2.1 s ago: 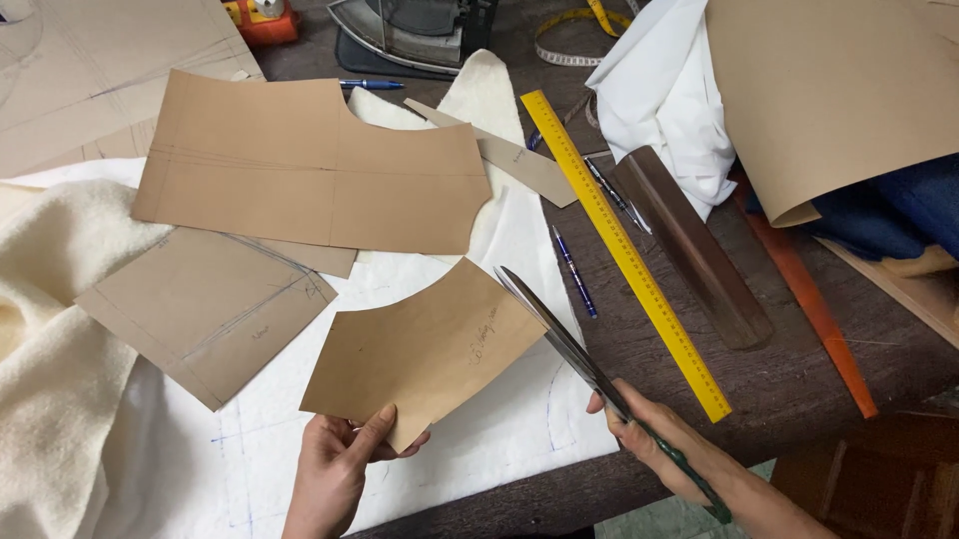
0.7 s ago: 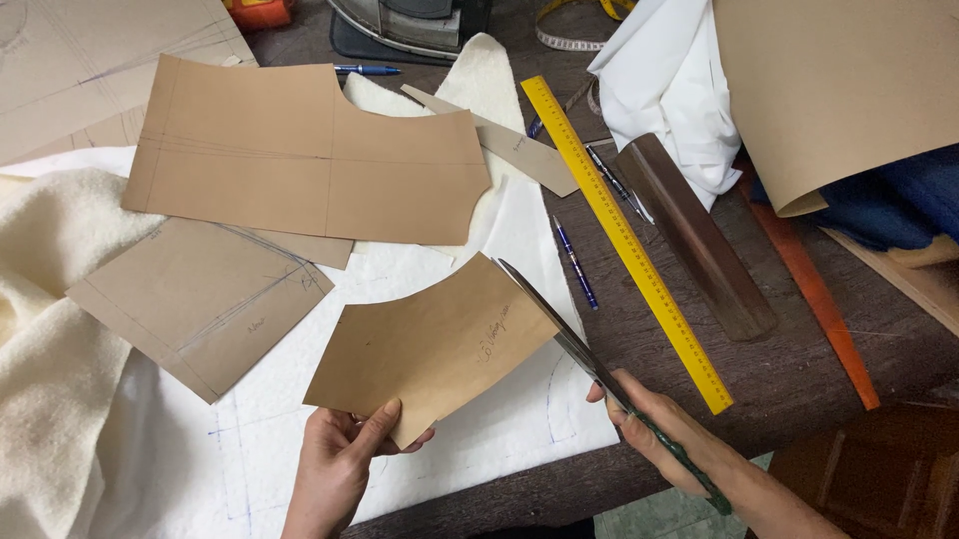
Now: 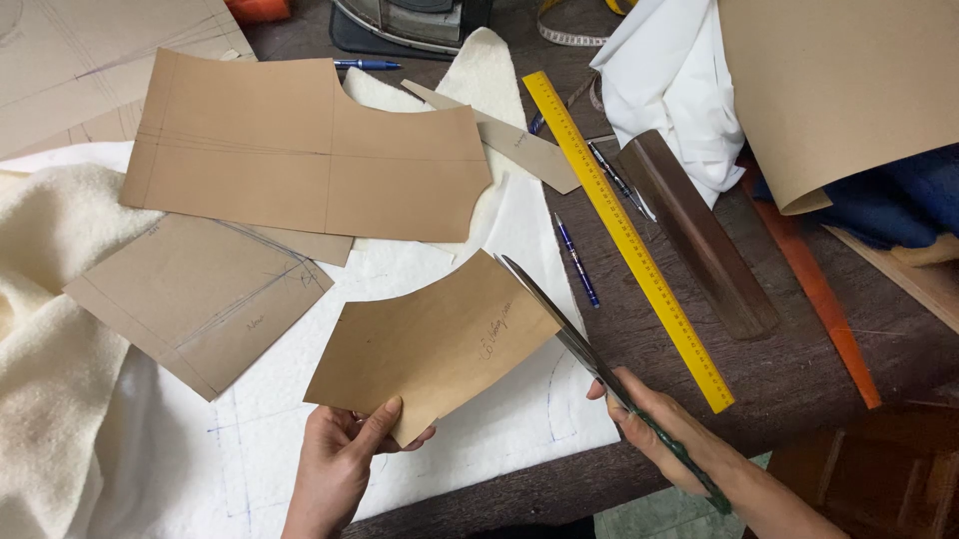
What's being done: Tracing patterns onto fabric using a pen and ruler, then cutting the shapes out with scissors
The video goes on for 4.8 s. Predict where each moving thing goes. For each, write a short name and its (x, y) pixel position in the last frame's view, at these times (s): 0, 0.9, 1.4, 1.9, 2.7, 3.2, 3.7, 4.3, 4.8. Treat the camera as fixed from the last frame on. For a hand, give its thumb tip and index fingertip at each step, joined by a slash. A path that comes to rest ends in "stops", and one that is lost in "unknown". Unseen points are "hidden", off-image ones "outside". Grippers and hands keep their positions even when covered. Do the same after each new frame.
left hand: (397, 404)/(406, 383) (397, 404)/(407, 388) (400, 404)/(410, 388) (401, 404)/(407, 380) (402, 405)/(415, 395) (402, 405)/(415, 403) (402, 407)/(416, 391) (403, 407)/(418, 397) (403, 408)/(417, 401)

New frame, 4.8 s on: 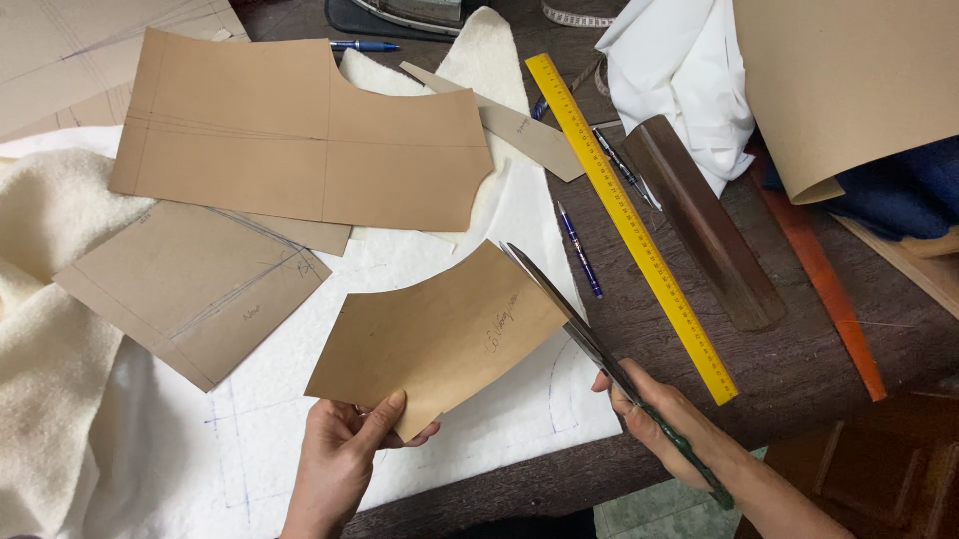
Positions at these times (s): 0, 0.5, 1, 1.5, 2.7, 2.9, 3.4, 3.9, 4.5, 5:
left hand: (401, 397)/(416, 390) (402, 396)/(415, 382) (401, 397)/(414, 382) (402, 397)/(414, 378) (401, 397)/(414, 385) (399, 396)/(408, 377) (398, 397)/(408, 375) (398, 396)/(409, 384) (394, 396)/(399, 377) (391, 396)/(396, 371)
right hand: (624, 406)/(597, 392) (627, 405)/(597, 388) (628, 408)/(598, 391) (623, 405)/(596, 390) (624, 406)/(598, 392) (623, 405)/(600, 393) (623, 408)/(604, 402) (619, 404)/(610, 408) (611, 398)/(612, 409) (607, 403)/(616, 414)

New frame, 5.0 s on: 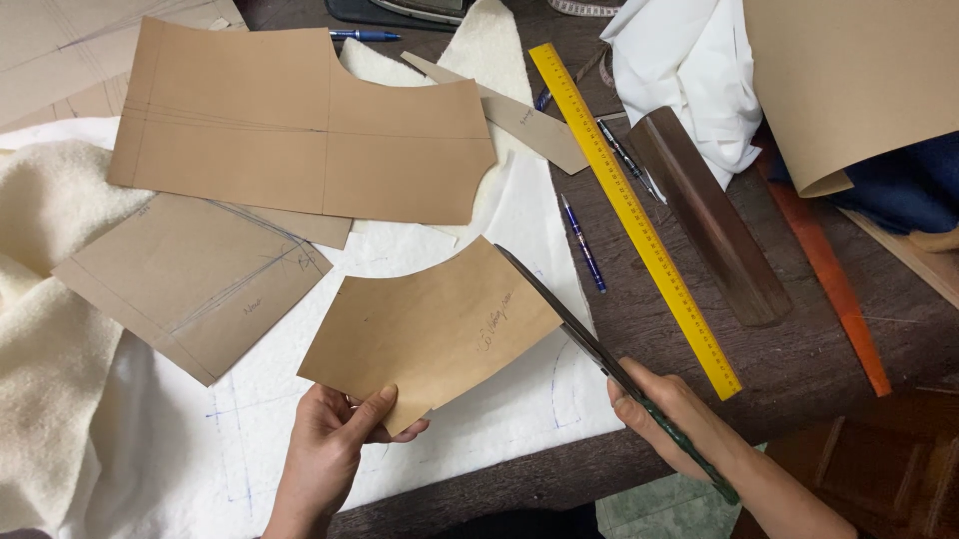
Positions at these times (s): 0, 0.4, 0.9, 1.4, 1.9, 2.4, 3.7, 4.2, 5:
small brown paper pattern piece: (427, 332) (434, 337) (436, 339) (438, 339) (438, 338) (438, 341) (418, 343) (442, 360) (388, 344)
green-handled tailor's scissors: (613, 367) (611, 364) (613, 368) (613, 368) (613, 367) (613, 368) (646, 277) (648, 285) (648, 285)
left hand: (393, 390)/(398, 365) (397, 394)/(404, 382) (399, 396)/(408, 386) (400, 396)/(407, 377) (400, 397)/(408, 375) (400, 399)/(406, 373) (378, 394)/(380, 380) (390, 401)/(393, 379) (345, 385)/(343, 370)
right hand: (610, 398)/(620, 409) (615, 395)/(612, 404) (610, 396)/(617, 405) (616, 395)/(609, 397) (617, 396)/(612, 407) (614, 398)/(616, 408) (648, 323)/(673, 283) (548, 326)/(538, 329) (502, 275)/(504, 270)

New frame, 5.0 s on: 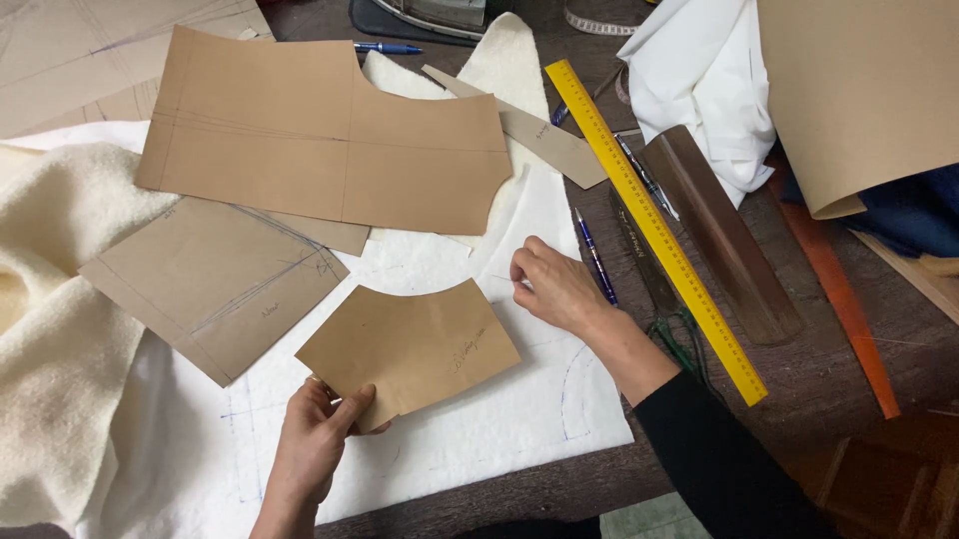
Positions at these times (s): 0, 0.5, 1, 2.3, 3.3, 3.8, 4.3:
small brown paper pattern piece: (409, 350) (436, 349) (493, 373) (526, 371) (401, 287) (367, 190) (381, 191)
dark blue pen with silver tip: (596, 258) (596, 258) (596, 258) (596, 258) (596, 258) (596, 256) (684, 250)
thin brown paper sliver: hidden hidden (549, 367) (611, 334) (650, 257) hidden hidden
left hand: (367, 389)/(364, 375) (389, 384)/(389, 373) (444, 364)/(443, 379) (511, 400)/(496, 415) (383, 315)/(368, 337) (379, 241)/(315, 210) (463, 357)/(462, 340)
right hand: (521, 285)/(523, 280) (677, 230)/(678, 211) (557, 371)/(558, 373) (623, 365)/(618, 367) (653, 273)/(656, 262) (614, 283)/(613, 260) (683, 275)/(684, 249)

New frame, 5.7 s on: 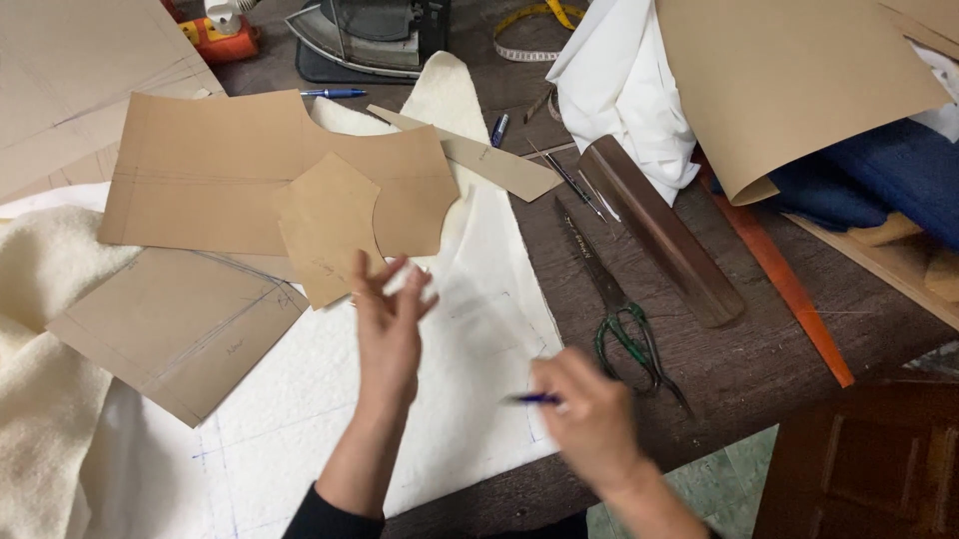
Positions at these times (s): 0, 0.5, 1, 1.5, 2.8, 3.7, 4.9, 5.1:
yellow ruler: hidden (332, 290) (349, 382) (350, 381) (348, 380) (368, 415) (386, 433) (387, 433)
dark blue pen with silver tip: (542, 398) (586, 286) (579, 266) (575, 282) (567, 285) (604, 320) stops
left hand: (410, 278)/(363, 253) (332, 291)/(340, 310) (403, 358)/(412, 330) (405, 359)/(415, 329) (406, 359)/(416, 331) (424, 400)/(436, 369) (435, 412)/(445, 380) (435, 413)/(445, 381)
right hand: (523, 374)/(529, 370) (588, 287)/(582, 253) (563, 264)/(550, 255) (548, 280)/(546, 272) (544, 279)/(538, 279) (579, 313)/(575, 310) (580, 318)/(575, 319) (579, 317)/(575, 318)

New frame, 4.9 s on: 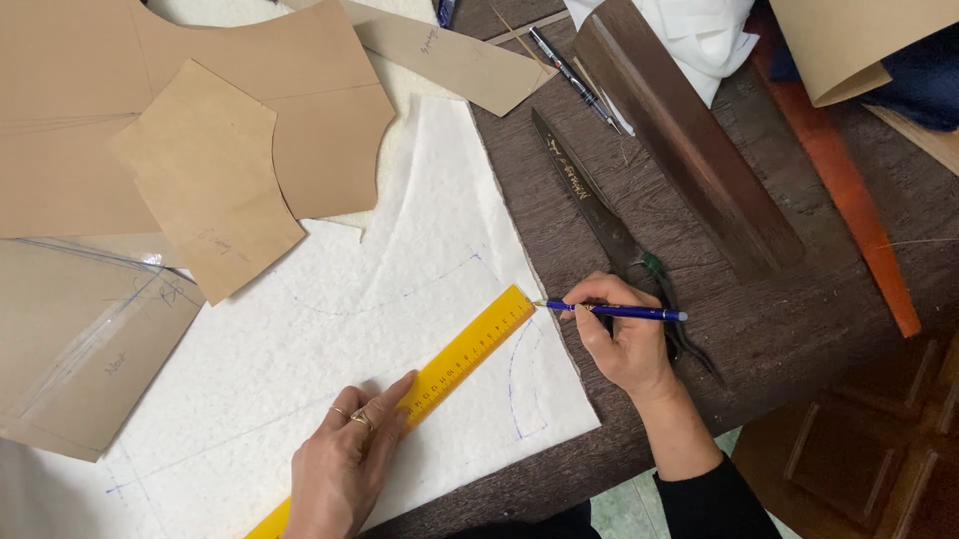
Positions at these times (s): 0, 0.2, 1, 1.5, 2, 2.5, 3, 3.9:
yellow ruler: (330, 472) (330, 472) (330, 471) (193, 309) (542, 373) (567, 388) (566, 378) (569, 377)
dark blue pen with silver tip: (613, 310) (613, 310) (621, 312) (622, 276) (595, 418) (604, 429) (614, 419) (616, 417)
left hand: (398, 421)/(407, 377) (397, 422)/(408, 379) (396, 421)/(407, 376) (68, 236)/(41, 215) (470, 313)/(400, 263) (500, 316)/(467, 238) stops
right hand: (577, 306)/(570, 303) (576, 305)/(569, 302) (586, 302)/(575, 298) (591, 279)/(589, 264) (550, 413)/(561, 384) (572, 417)/(579, 390) (570, 412)/(585, 384) (574, 410)/(588, 383)

